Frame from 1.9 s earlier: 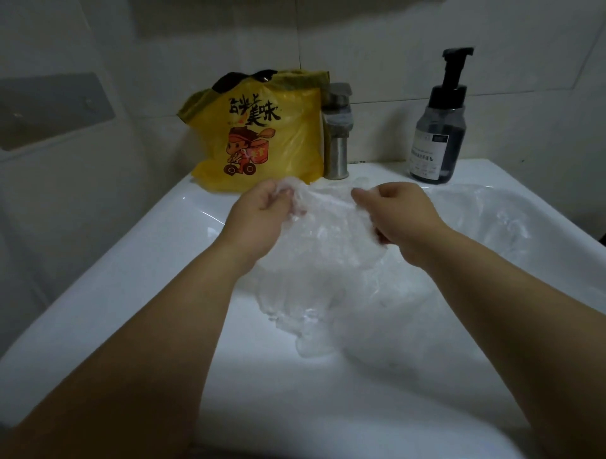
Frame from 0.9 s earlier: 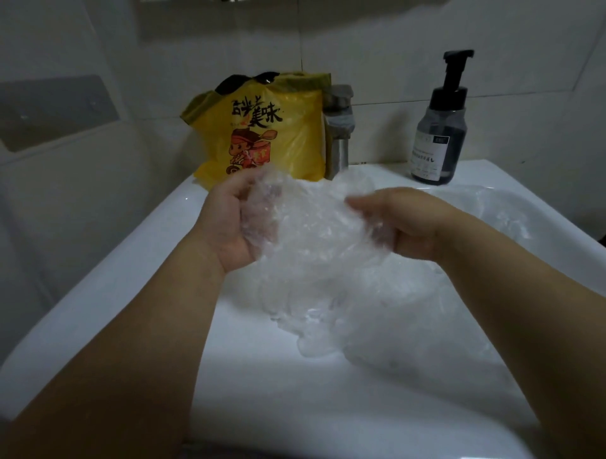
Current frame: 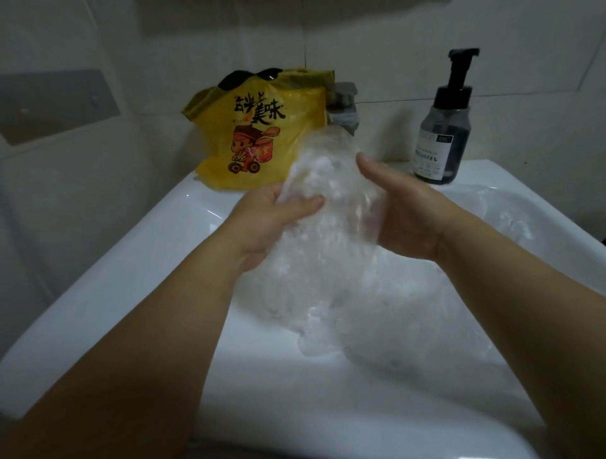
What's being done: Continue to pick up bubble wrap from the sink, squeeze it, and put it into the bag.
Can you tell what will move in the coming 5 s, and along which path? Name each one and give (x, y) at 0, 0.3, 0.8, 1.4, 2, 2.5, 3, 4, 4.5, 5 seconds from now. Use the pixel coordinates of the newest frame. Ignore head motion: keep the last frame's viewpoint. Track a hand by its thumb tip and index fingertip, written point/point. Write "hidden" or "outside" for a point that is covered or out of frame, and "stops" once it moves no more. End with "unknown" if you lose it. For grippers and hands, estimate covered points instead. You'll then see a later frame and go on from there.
clear plastic wrap piece: (329, 208) (332, 208) (324, 201) (323, 216) (325, 208) (311, 215) (317, 212) (286, 199) (305, 215) (310, 199)
left hand: (325, 202)/(324, 195) (315, 170)/(323, 188) (280, 177)/(283, 184) (296, 220)/(291, 200) (282, 180)/(282, 193) (239, 178)/(252, 182) (305, 200)/(297, 195) (276, 168)/(286, 170) (271, 187)/(277, 196) (292, 233)/(311, 203)
right hand: (346, 160)/(320, 179) (344, 188)/(332, 185) (375, 179)/(374, 175) (358, 224)/(365, 190) (380, 183)/(374, 191) (368, 221)/(354, 193) (345, 220)/(343, 224) (316, 245)/(314, 248) (332, 247)/(315, 176) (316, 206)/(314, 226)

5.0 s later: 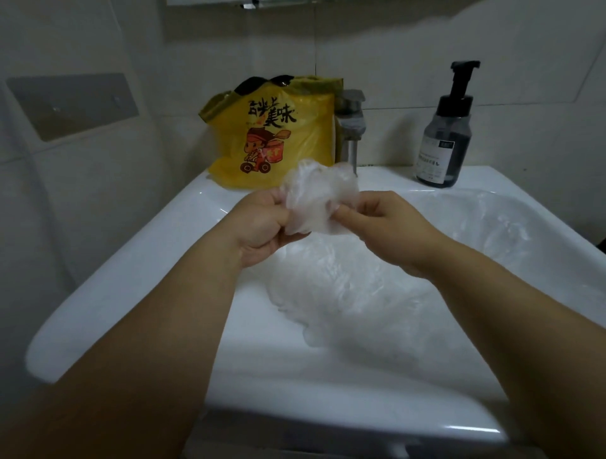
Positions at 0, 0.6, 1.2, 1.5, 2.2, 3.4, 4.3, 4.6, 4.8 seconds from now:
clear plastic wrap piece: (319, 197) (330, 220) (333, 209) (340, 208) (332, 214) (307, 189) (333, 191) (329, 193) (331, 199)
left hand: (301, 228)/(319, 201) (333, 195)/(337, 193) (323, 201)/(329, 198) (318, 211)/(334, 198) (322, 221)/(328, 202) (290, 155)/(313, 160) (319, 180)/(323, 173) (321, 197)/(315, 168) (318, 199)/(317, 183)
right hand: (325, 202)/(323, 220) (328, 219)/(350, 196) (339, 207)/(329, 202) (353, 212)/(341, 194) (343, 216)/(341, 197) (326, 199)/(320, 206) (349, 183)/(345, 181) (345, 197)/(351, 167) (350, 194)/(351, 169)

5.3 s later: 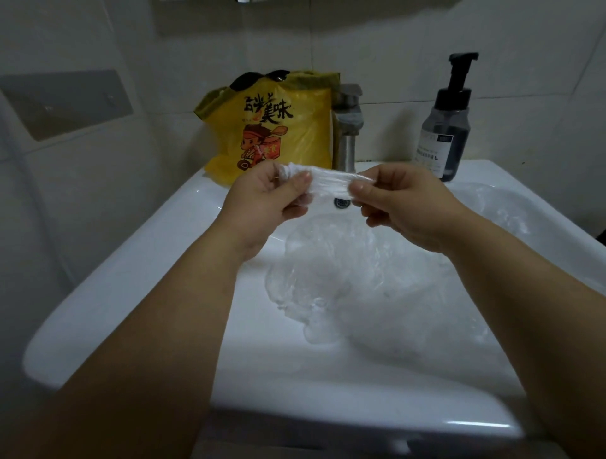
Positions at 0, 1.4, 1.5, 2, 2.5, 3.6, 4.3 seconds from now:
clear plastic wrap piece: (324, 183) (313, 183) (312, 183) (315, 182) (318, 189) (318, 182) (306, 196)
left hand: (307, 175)/(306, 180) (291, 182)/(295, 190) (290, 183)/(297, 183) (303, 177)/(305, 172) (291, 185)/(302, 176) (309, 169)/(313, 170) (305, 158)/(292, 183)
right hand: (349, 185)/(344, 191) (334, 190)/(332, 199) (335, 189)/(333, 198) (337, 193)/(332, 200) (342, 186)/(337, 191) (337, 194)/(330, 206) (326, 205)/(323, 223)

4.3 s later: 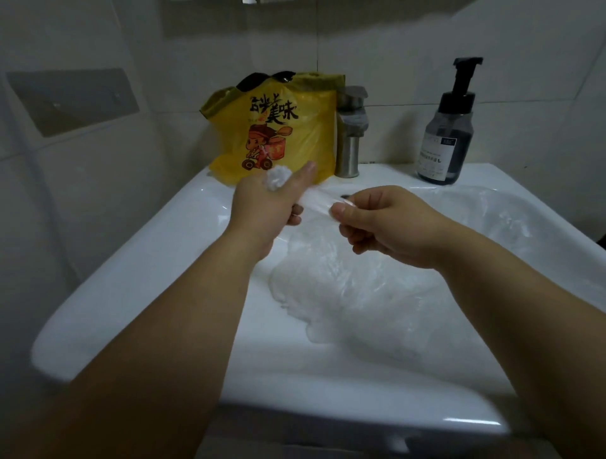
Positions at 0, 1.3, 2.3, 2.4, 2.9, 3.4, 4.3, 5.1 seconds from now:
clear plastic wrap piece: (311, 196) (255, 66) hidden hidden hidden hidden hidden hidden
clear plastic wrap piece: hidden hidden hidden hidden (372, 268) (380, 214) (336, 189) (370, 194)
left hand: (311, 158)/(297, 182) (256, 60)/(255, 56) (350, 133)/(355, 143) (373, 191)/(372, 197) (364, 272)/(379, 239) (375, 197)/(355, 189) (306, 164)/(346, 183) (350, 170)/(340, 176)
right hand: (330, 204)/(327, 223) (295, 38)/(295, 52) (356, 123)/(353, 138) (376, 172)/(372, 180) (364, 283)/(374, 266) (393, 195)/(374, 194) (361, 229)/(350, 205) (401, 159)/(378, 170)

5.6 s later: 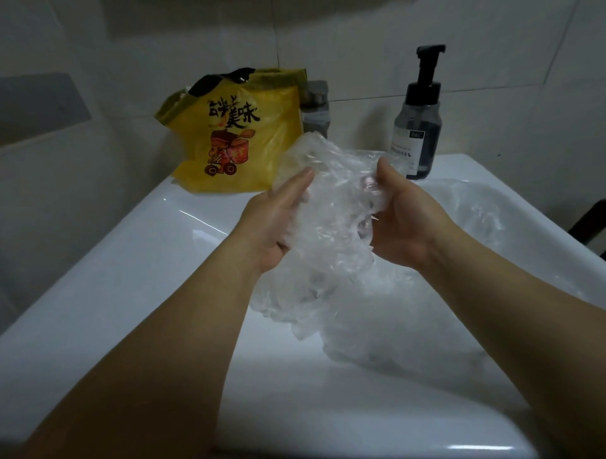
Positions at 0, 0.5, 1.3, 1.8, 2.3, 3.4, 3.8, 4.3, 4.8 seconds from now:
clear plastic wrap piece: (331, 203) (345, 208) (345, 273) (311, 244) (313, 252) (333, 211) (330, 212) (336, 191) (333, 213)
left hand: (324, 167)/(318, 189) (330, 219)/(298, 215) (349, 208)/(335, 178) (283, 174)/(282, 176) (288, 197)/(299, 200) (267, 184)/(267, 173) (293, 211)/(286, 186) (279, 181)/(284, 180) (310, 178)/(280, 155)
right hand: (371, 160)/(345, 178) (366, 187)/(385, 164) (316, 250)/(318, 202) (352, 200)/(351, 206) (349, 202)/(357, 151) (377, 177)/(391, 166) (372, 220)/(372, 184) (393, 175)/(394, 165) (368, 174)/(372, 176)

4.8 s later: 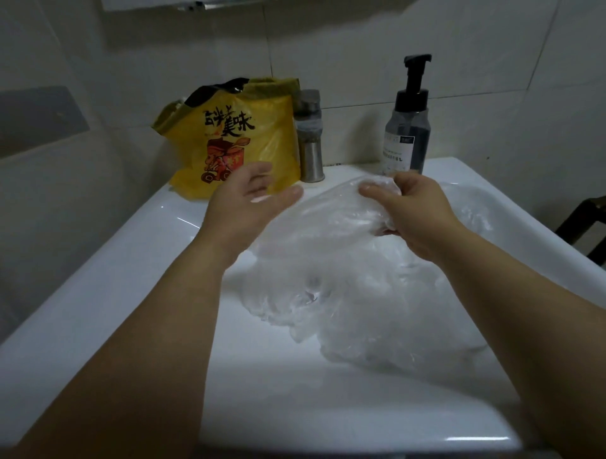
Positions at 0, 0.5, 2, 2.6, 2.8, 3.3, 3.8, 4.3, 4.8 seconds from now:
clear plastic wrap piece: (327, 218) (334, 186) (318, 220) (298, 217) (315, 202) (338, 205) (314, 206) (330, 197) (331, 215)
left hand: (303, 184)/(275, 163) (326, 222)/(328, 217) (318, 199)/(330, 206) (304, 225)/(304, 222) (305, 226)/(317, 205) (316, 197)/(333, 208) (305, 194)/(310, 188) (305, 205)/(307, 201) (299, 215)/(316, 214)
right hand: (360, 179)/(364, 181) (336, 176)/(326, 196) (327, 213)/(323, 185) (301, 232)/(295, 228) (323, 187)/(320, 213) (334, 193)/(339, 183) (315, 217)/(307, 219) (350, 211)/(361, 199) (352, 168)/(329, 201)

